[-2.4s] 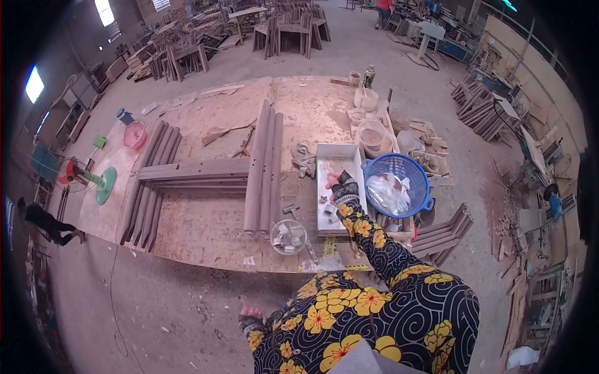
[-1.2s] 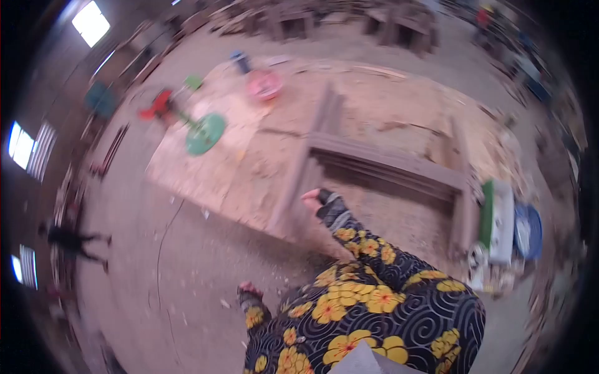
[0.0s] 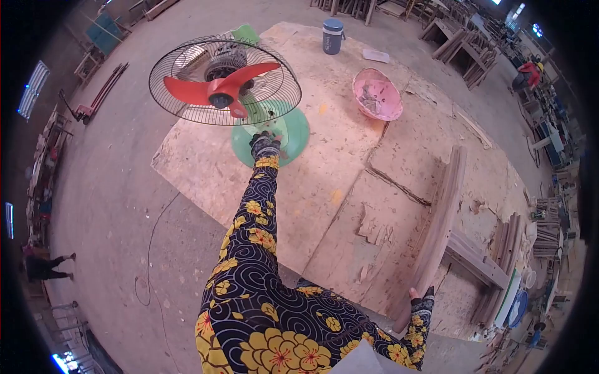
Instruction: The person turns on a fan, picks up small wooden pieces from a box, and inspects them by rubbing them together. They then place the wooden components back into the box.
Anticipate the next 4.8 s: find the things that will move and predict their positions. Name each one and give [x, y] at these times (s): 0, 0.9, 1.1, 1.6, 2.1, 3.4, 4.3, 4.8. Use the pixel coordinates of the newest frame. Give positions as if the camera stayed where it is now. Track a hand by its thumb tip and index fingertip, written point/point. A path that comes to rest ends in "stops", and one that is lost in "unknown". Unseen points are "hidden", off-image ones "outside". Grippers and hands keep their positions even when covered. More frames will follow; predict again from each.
left hand: [278, 139]/[268, 133] [290, 158]/[280, 148] [303, 196]/[300, 186] [426, 244]/[424, 235] [485, 261]/[480, 264] [518, 287]/[518, 283] [510, 301]/[510, 298] [516, 293]/[516, 289]
right hand: [415, 290]/[431, 283] [424, 300]/[429, 295] [402, 326]/[400, 327] [406, 357]/[407, 356] [460, 348]/[458, 344] [521, 297]/[523, 293] [533, 248]/[533, 246] [538, 257]/[538, 256]

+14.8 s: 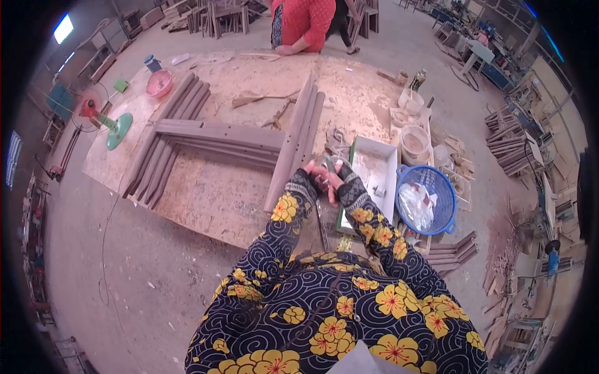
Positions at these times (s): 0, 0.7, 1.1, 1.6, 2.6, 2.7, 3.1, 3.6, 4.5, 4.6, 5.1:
small dark metal blade: hidden hidden [386, 232] [390, 210] [359, 178] [359, 183] [375, 197] [368, 193] [383, 207] [378, 199] [363, 191]
taped strip of small wooden pieces: [352, 204] [352, 204] [359, 198] [368, 189] [347, 173] [346, 173] [358, 176] [358, 198] [368, 197] [366, 193] [354, 188]
left hand: [311, 162]/[319, 172] [325, 199]/[325, 198] [354, 202]/[355, 198] [369, 199]/[369, 189] [349, 184]/[348, 168] [351, 184]/[350, 169] [351, 181]/[353, 174] [354, 197]/[357, 192] [369, 201]/[373, 192] [368, 200]/[370, 190] [359, 193]/[356, 185]
right hand: [330, 172]/[322, 176] [377, 226]/[374, 230] [386, 239]/[383, 242] [391, 219]/[387, 220] [363, 187]/[366, 187] [366, 192]/[368, 192] [377, 205]/[378, 205] [363, 197]/[365, 200] [385, 214]/[383, 212] [381, 208]/[380, 205] [370, 202]/[368, 194]

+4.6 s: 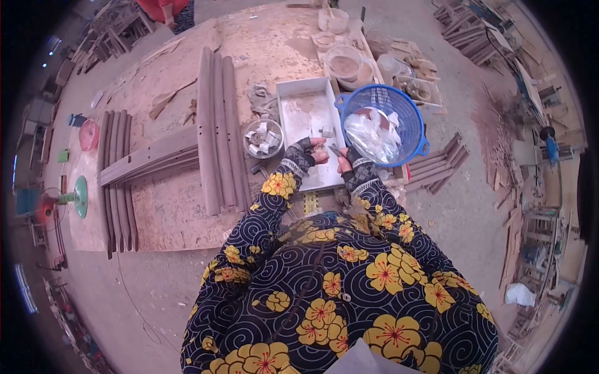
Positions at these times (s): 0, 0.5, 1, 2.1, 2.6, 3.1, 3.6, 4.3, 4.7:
small dark metal blade: [335, 151] [314, 148] [327, 169] [321, 143] [308, 141] [311, 151] [338, 148] [335, 144] [339, 138]
taped strip of small wooden pieces: [320, 148] [303, 149] [295, 139] [304, 142] [302, 144] [303, 154] [308, 148] [313, 155] [320, 153]
left hand: [325, 155]/[324, 141] [310, 152]/[304, 143] [301, 140]/[295, 133] [301, 144]/[297, 139] [302, 146]/[297, 143] [304, 155]/[298, 153] [299, 152]/[296, 149] [303, 157]/[300, 151] [316, 164]/[309, 157]
right hand: [342, 160]/[341, 156] [326, 158]/[321, 149] [335, 175]/[331, 170] [328, 151]/[327, 142] [319, 149]/[316, 141] [320, 161]/[316, 152] [337, 157]/[340, 152] [327, 150]/[332, 151] [339, 149]/[344, 141]

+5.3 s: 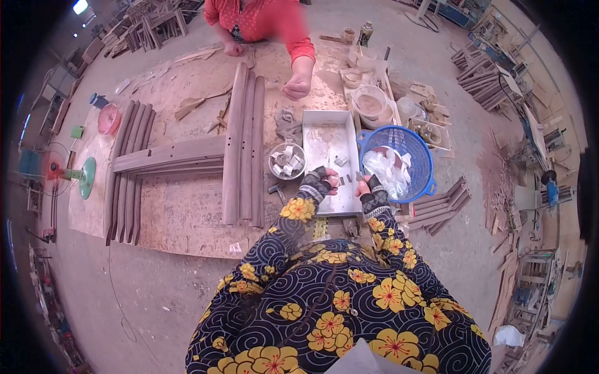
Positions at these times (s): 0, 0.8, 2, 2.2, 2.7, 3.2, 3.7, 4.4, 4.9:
small white-taped wooden piece: hidden hidden hidden hidden [282, 169] [262, 169] [229, 156] hidden hidden
left hand: [335, 181]/[335, 175] [300, 186]/[300, 184] [303, 194]/[303, 191] [303, 191]/[303, 191] [278, 174]/[277, 165] [271, 168]/[267, 160] [227, 152]/[224, 146] [335, 180]/[336, 177] [261, 152]/[261, 154]
right hand: [362, 183]/[360, 183] [392, 143]/[393, 132] [371, 84]/[372, 79] [362, 92]/[364, 87] [312, 177]/[313, 168] [305, 161]/[303, 152] [337, 119]/[335, 111] [436, 109]/[435, 111] [315, 135]/[311, 139]

